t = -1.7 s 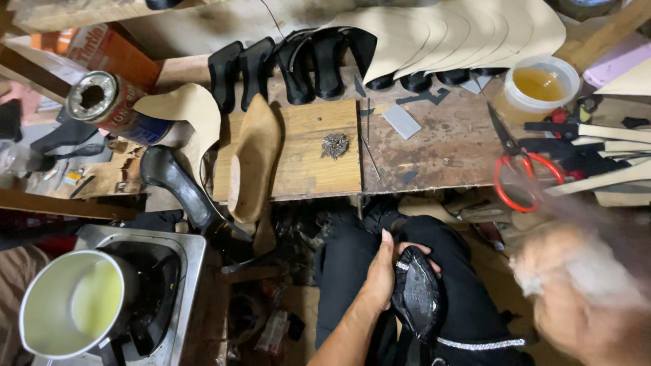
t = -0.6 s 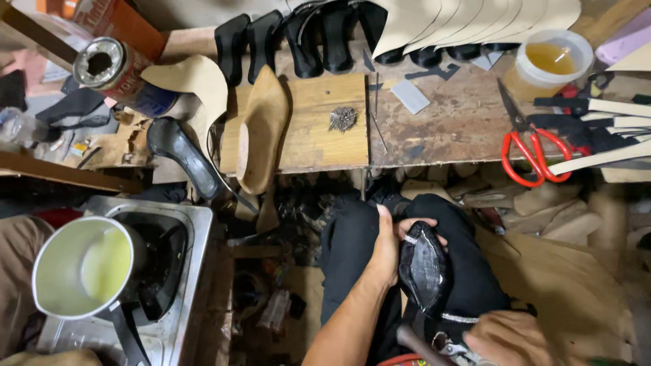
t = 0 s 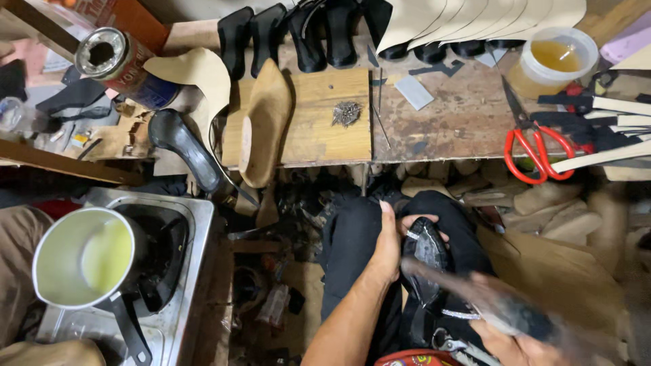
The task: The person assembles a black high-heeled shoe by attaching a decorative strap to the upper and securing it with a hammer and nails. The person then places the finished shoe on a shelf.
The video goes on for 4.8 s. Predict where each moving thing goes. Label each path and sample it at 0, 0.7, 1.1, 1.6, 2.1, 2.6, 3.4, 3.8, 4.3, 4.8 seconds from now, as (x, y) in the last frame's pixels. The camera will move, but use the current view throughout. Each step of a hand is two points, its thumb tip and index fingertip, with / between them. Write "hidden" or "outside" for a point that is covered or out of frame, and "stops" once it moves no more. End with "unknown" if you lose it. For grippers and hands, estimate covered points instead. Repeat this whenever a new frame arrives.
black shoe with rhinestone strap: (425, 270) (424, 273) (426, 272) (425, 269) (424, 267) (397, 243) (374, 192) (357, 192) (332, 194) (327, 202)
wooden shoe last: hidden hidden hidden hidden hidden (440, 277) (412, 242) (403, 235) (390, 223) (366, 241)
hammer pliers with white wrapped handle: (503, 310) (510, 255) (524, 250) (474, 248) (473, 121) (479, 129) stops
left hand: (382, 203)/(436, 219) (387, 201)/(439, 219) (388, 202)/(435, 219) (393, 199)/(439, 220) (404, 206)/(431, 214) (351, 181)/(386, 174) (345, 201)/(390, 191) (330, 205)/(378, 188) (315, 212)/(344, 189) (302, 213)/(353, 196)
right hand: (467, 309)/(469, 278) (485, 279)/(491, 251) (490, 265)/(493, 242) (475, 264)/(489, 252) (480, 140)/(489, 111) (467, 275)/(449, 267) (434, 314)/(442, 252) (430, 339)/(413, 306) (420, 358)/(402, 339) (471, 326)/(466, 313)

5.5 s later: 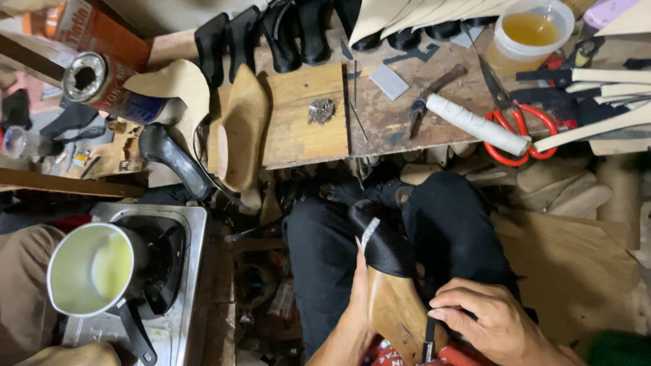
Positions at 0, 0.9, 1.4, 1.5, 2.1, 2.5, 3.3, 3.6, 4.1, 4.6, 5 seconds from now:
black shoe with rhinestone strap: (387, 249) (422, 252) (434, 249) (429, 246) (425, 250) (423, 250) (423, 264) (415, 259) (405, 232) stops
wooden shoe last: (397, 310) (419, 313) (420, 303) (420, 302) (415, 301) (414, 301) (389, 272) (379, 264) (386, 219) stops
left hand: (359, 236)/(407, 256) (403, 257)/(424, 251) (413, 253)/(423, 239) (429, 279)/(421, 240) (427, 290)/(424, 252) (425, 289)/(424, 251) (396, 291)/(418, 235) (390, 281)/(419, 238) (371, 276)/(386, 233) (372, 260)/(387, 225) (374, 259)/(386, 227)
right hand: (437, 313)/(437, 304) (448, 290)/(452, 282) (446, 281)/(448, 276) (443, 281)/(445, 276) (438, 285)/(437, 284) (439, 286)/(437, 284) (415, 282)/(412, 238) (407, 275)/(408, 231) (400, 236)/(411, 206) (407, 232)/(408, 193) (463, 138)/(464, 106)

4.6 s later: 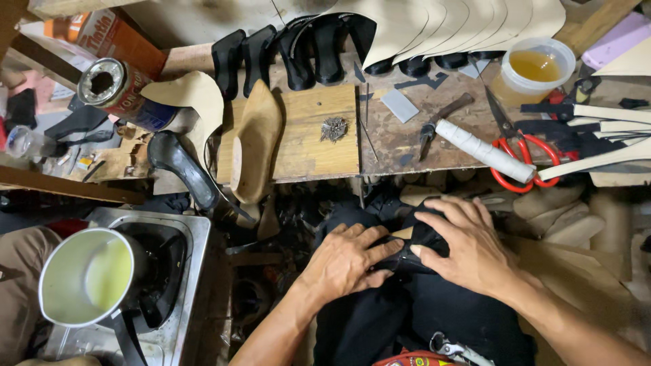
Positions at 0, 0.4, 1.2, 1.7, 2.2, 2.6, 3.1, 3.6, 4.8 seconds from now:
black shoe with rhinestone strap: (417, 249) (421, 251) (414, 257) (417, 256) (419, 254) (411, 263) (394, 260) (397, 257) (391, 257)
hammer pliers with white wrapped handle: (463, 140) (457, 137) (472, 293) (518, 324) (483, 340) stops
left hand: (382, 278)/(398, 243) (385, 277)/(397, 245) (383, 277)/(395, 242) (385, 282)/(391, 243) (380, 281)/(391, 246) (385, 284)/(385, 255) (384, 283)/(386, 245) (387, 279)/(395, 245) (385, 276)/(396, 246)
right hand: (417, 252)/(420, 213) (473, 163)/(475, 132) (475, 317)/(473, 295) (473, 327)/(474, 305) (503, 363)/(494, 344) (439, 277)/(431, 257) (408, 250)/(404, 242) (415, 259)/(409, 247) (409, 265)/(405, 255)

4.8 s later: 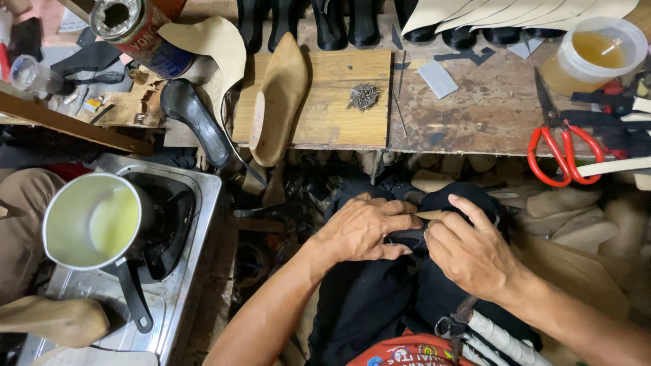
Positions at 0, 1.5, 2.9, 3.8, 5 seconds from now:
black shoe with rhinestone strap: (413, 237) (441, 236) (439, 236) (447, 230) (437, 234)
hammer pliers with white wrapped handle: (490, 331) (525, 314) (467, 281) (411, 243) (369, 74)
left hand: (403, 255)/(419, 226) (403, 256)/(417, 232) (395, 259)/(409, 234) (391, 256)/(384, 235) (398, 254)/(407, 226)
right hand: (431, 248)/(429, 236) (499, 331)/(505, 307) (455, 299)/(458, 276) (414, 255)/(420, 222) (373, 98)/(378, 58)

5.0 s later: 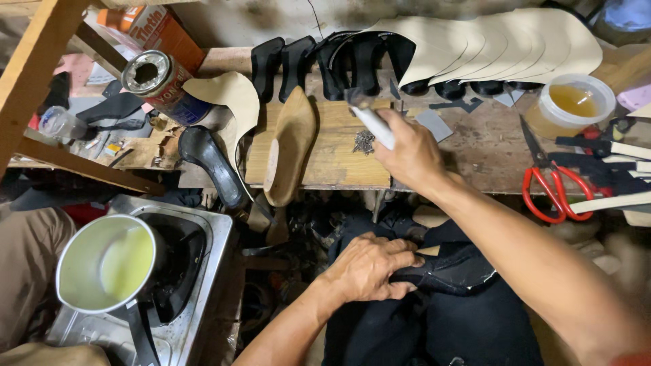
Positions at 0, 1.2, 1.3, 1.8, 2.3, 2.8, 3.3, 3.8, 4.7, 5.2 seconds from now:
black shoe with rhinestone strap: (446, 270) (455, 271) (456, 272) (455, 272) (450, 275) (448, 267) (442, 283) (431, 261) (384, 258) (391, 249)
wooden shoe last: (428, 250) (433, 252) (434, 251) (433, 252) (432, 255) (428, 257) (426, 267) (407, 249) (428, 302) (427, 295)
hammer pliers with white wrapped handle: (374, 124) (599, 324) (576, 322) (524, 291) (547, 335) (470, 305) (500, 187) (482, 165) stops
left hand: (409, 291)/(416, 263) (412, 292)/(418, 263) (412, 291)/(419, 262) (412, 292)/(417, 264) (409, 295)/(417, 266) (411, 296)/(411, 265) (415, 307)/(398, 257) (393, 296)/(381, 244) (352, 226)/(395, 222) (355, 216)/(409, 220)
right hand: (379, 144)/(382, 110) (550, 332)/(579, 304) (547, 322)/(590, 297) (502, 313)/(520, 281) (511, 340)/(515, 326) (468, 327)/(474, 296) (500, 210)/(509, 174) (506, 221)/(513, 200) (438, 357)/(468, 297) (451, 363)/(460, 331)

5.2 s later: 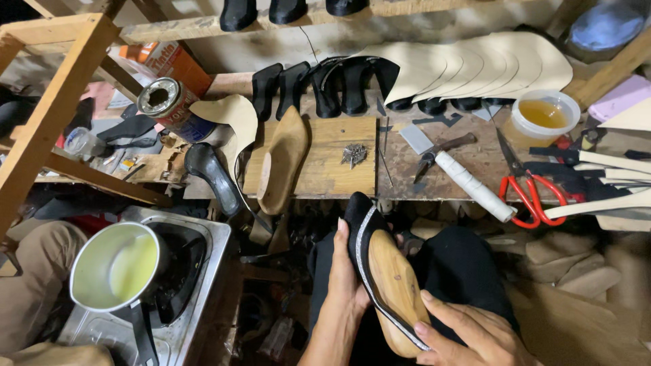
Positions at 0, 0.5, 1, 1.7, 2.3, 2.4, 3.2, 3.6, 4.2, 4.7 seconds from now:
black shoe with rhinestone strap: (366, 249) (384, 248) (364, 237) (314, 237) (350, 243) (349, 245) (365, 259) (373, 265) (380, 274) (388, 268)
wooden shoe last: (397, 290) (395, 303) (401, 284) (383, 295) (395, 341) stops
left hand: (336, 220)/(387, 223) (369, 220)/(396, 227) (333, 220)/(382, 215) (273, 227)/(328, 204) (290, 219)/(340, 192) (291, 219)/(340, 193) (301, 258)/(320, 202) (325, 261)/(331, 219) (331, 271)/(341, 227) (321, 221)/(351, 201)
right hand: (419, 354)/(423, 321) (427, 312)/(427, 304) (418, 334)/(440, 300) (411, 348)/(425, 286) (411, 322)/(407, 278) (410, 323)/(410, 307) (448, 305)/(441, 283) (432, 308)/(427, 282) (440, 306)/(426, 277) (440, 302)/(428, 280)

